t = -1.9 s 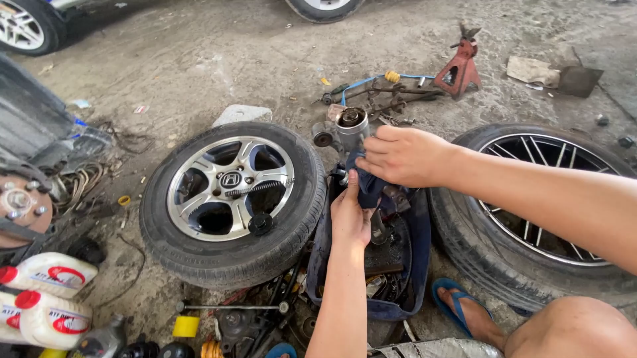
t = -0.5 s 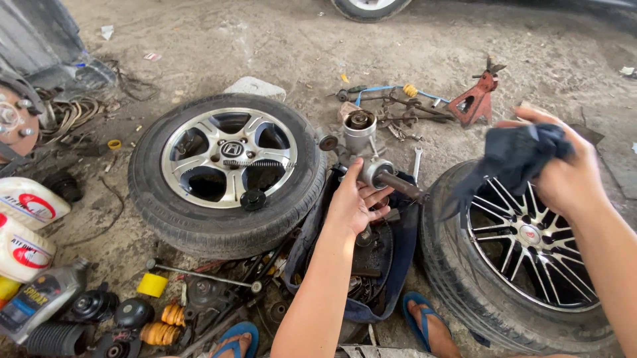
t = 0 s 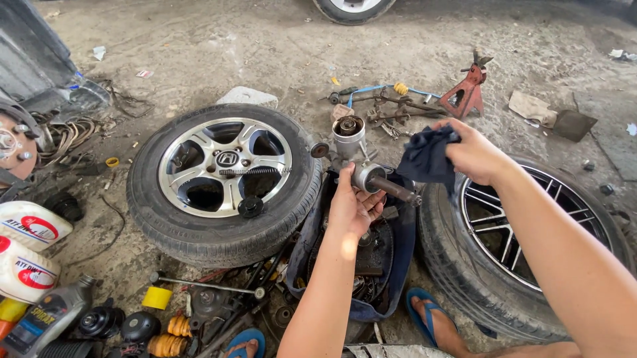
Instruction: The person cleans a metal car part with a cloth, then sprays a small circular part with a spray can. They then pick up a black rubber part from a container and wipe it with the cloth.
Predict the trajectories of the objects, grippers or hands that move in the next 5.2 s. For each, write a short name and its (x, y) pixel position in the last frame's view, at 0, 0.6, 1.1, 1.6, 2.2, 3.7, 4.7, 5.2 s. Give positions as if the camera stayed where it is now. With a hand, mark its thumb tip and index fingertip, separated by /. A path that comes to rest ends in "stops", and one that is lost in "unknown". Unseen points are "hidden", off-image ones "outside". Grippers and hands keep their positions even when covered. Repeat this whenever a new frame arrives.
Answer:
dark blue cloth: (428, 157) (391, 166) (410, 181) (409, 170) (461, 203) (441, 195) (395, 174) (389, 176)
left hand: (353, 165)/(365, 181) (350, 160)/(364, 179) (361, 159)/(372, 183) (359, 158)/(373, 174) (359, 152)/(372, 171) (346, 151)/(361, 175) (343, 157)/(359, 181) (348, 155)/(362, 182)
right hand: (445, 157)/(430, 129) (381, 168)/(373, 156) (396, 189)/(396, 183) (389, 172)/(402, 176) (447, 211)/(402, 183) (425, 195)/(376, 154) (388, 173)/(367, 112) (377, 174)/(361, 113)

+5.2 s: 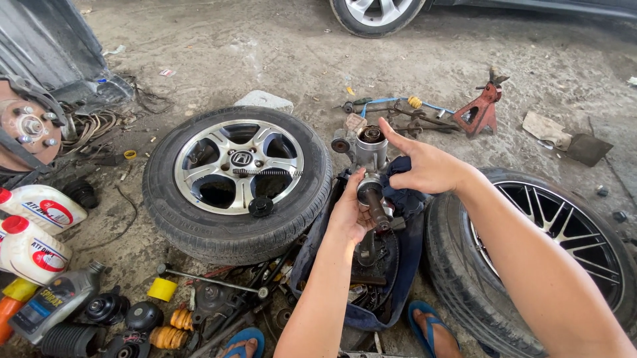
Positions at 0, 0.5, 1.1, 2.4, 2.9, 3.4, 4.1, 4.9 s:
silver metal steering rack: (370, 173) (374, 174) (375, 172) (379, 163) (377, 166) (381, 157) (360, 165) (361, 166)
dark blue cloth: (401, 187) (410, 189) (426, 170) (377, 211) (441, 173) (385, 199) (408, 191) (476, 156)
left hand: (362, 164)/(374, 191) (367, 167)/(374, 191) (366, 166)/(376, 191) (368, 163)/(386, 179) (368, 158)/(383, 181) (374, 157)/(385, 183) (377, 159)/(383, 180) (369, 165)/(378, 182)
right hand: (390, 185)/(378, 125) (405, 190)/(393, 148) (409, 164)/(410, 139) (381, 217)/(377, 203) (479, 134)/(465, 147) (378, 196)/(369, 189) (386, 173)/(411, 177) (486, 125)/(471, 144)

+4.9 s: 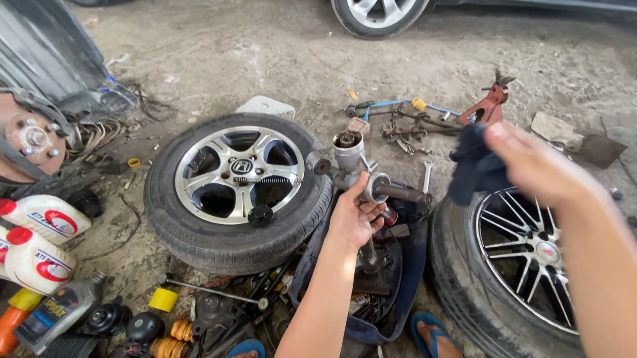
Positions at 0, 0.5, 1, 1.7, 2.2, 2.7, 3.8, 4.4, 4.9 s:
silver metal steering rack: (358, 174) (359, 182) (353, 180) (354, 176) (346, 170) (355, 180) (361, 187) (373, 184) (391, 176)
dark blue cloth: (476, 164) (399, 188) (393, 221) (373, 240) (370, 191) (373, 216) (402, 242) hidden hidden
left hand: (365, 174)/(376, 190) (367, 184)/(376, 200) (358, 178)/(371, 195) (358, 176)/(370, 193) (362, 166)/(372, 178) (367, 177)/(375, 193) (374, 188)/(380, 203) (405, 179)/(388, 200) (379, 144)/(358, 124)
right hand: (486, 132)/(471, 152) (391, 186)/(382, 175) (382, 191)/(387, 196) (363, 236)/(373, 233) (367, 204)/(375, 186) (364, 244)/(377, 212) (416, 241)/(414, 222) (359, 224)/(376, 204) (371, 207)/(382, 199)

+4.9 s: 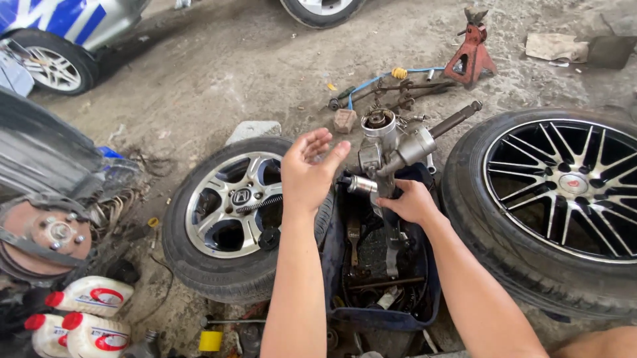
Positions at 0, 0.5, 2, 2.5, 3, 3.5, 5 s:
silver metal steering rack: (388, 162) (374, 165) (354, 159) (356, 166) (362, 154) (367, 157) (353, 177)
dark blue cloth: hidden hidden (371, 170) (364, 185) (358, 160) (364, 174) (343, 199)
left hand: (350, 145)/(326, 130) (367, 148)/(354, 104) (348, 158)/(323, 129) (345, 158)/(319, 134) (347, 160)/(325, 134) (350, 159)/(333, 134) (337, 166)/(326, 143)
right hand: (377, 199)/(387, 186) (368, 204)/(380, 189) (353, 187)/(349, 180) (358, 199)/(351, 180) (356, 174)/(350, 165) (361, 172)/(363, 159) (343, 197)/(338, 196)

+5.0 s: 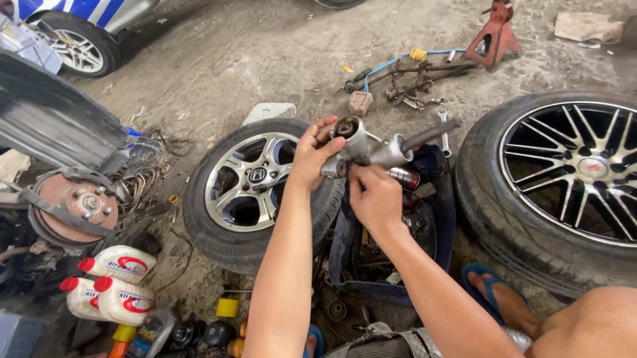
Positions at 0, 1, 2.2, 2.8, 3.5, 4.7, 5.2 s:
silver metal steering rack: (364, 152) (375, 136) (361, 146) (380, 136) (376, 147) (369, 176) (337, 167)
dark blue cloth: (354, 174) (369, 167) (381, 191) (394, 165) (387, 177) hidden (411, 147)
left hand: (349, 141)/(338, 119) (369, 114)/(342, 92) (352, 117)/(319, 108) (352, 116)/(336, 93) (358, 142)/(343, 103) (364, 176)/(360, 108) (331, 152)/(309, 108)
right hand: (354, 172)/(349, 171) (367, 175)/(366, 153) (376, 198)/(380, 174) (377, 172)/(389, 161) (369, 184)/(389, 170) (373, 215)/(363, 187) (424, 140)/(431, 132)

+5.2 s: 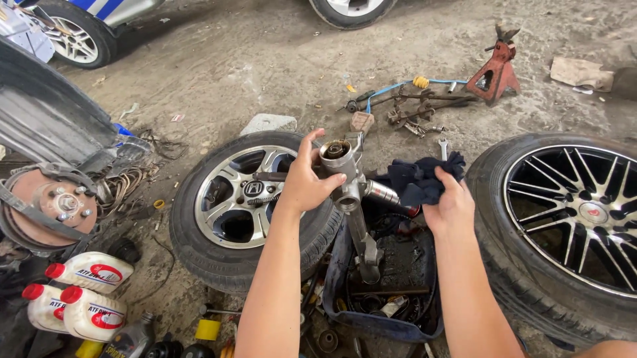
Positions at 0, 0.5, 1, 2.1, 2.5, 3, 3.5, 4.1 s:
silver metal steering rack: (348, 195) (360, 167) (347, 157) (342, 164) (341, 195) (348, 196) (367, 208) (372, 214)
dark blue cloth: (422, 180) (382, 164) (360, 168) (355, 172) (389, 179) (372, 181) (398, 202) (403, 171)
left hand: (344, 179)/(325, 131) (353, 149)/(353, 128) (337, 146)/(337, 136) (331, 135)/(326, 136) (316, 138)/(321, 140) (341, 149)/(343, 140) (370, 162)/(360, 145) (394, 202)/(367, 137)
right hand: (437, 175)/(444, 168) (364, 180)/(392, 156) (341, 199)/(347, 167) (343, 189)/(362, 161) (395, 184)/(395, 191) (372, 190)/(374, 172) (395, 201)/(386, 191) (398, 176)/(392, 176)

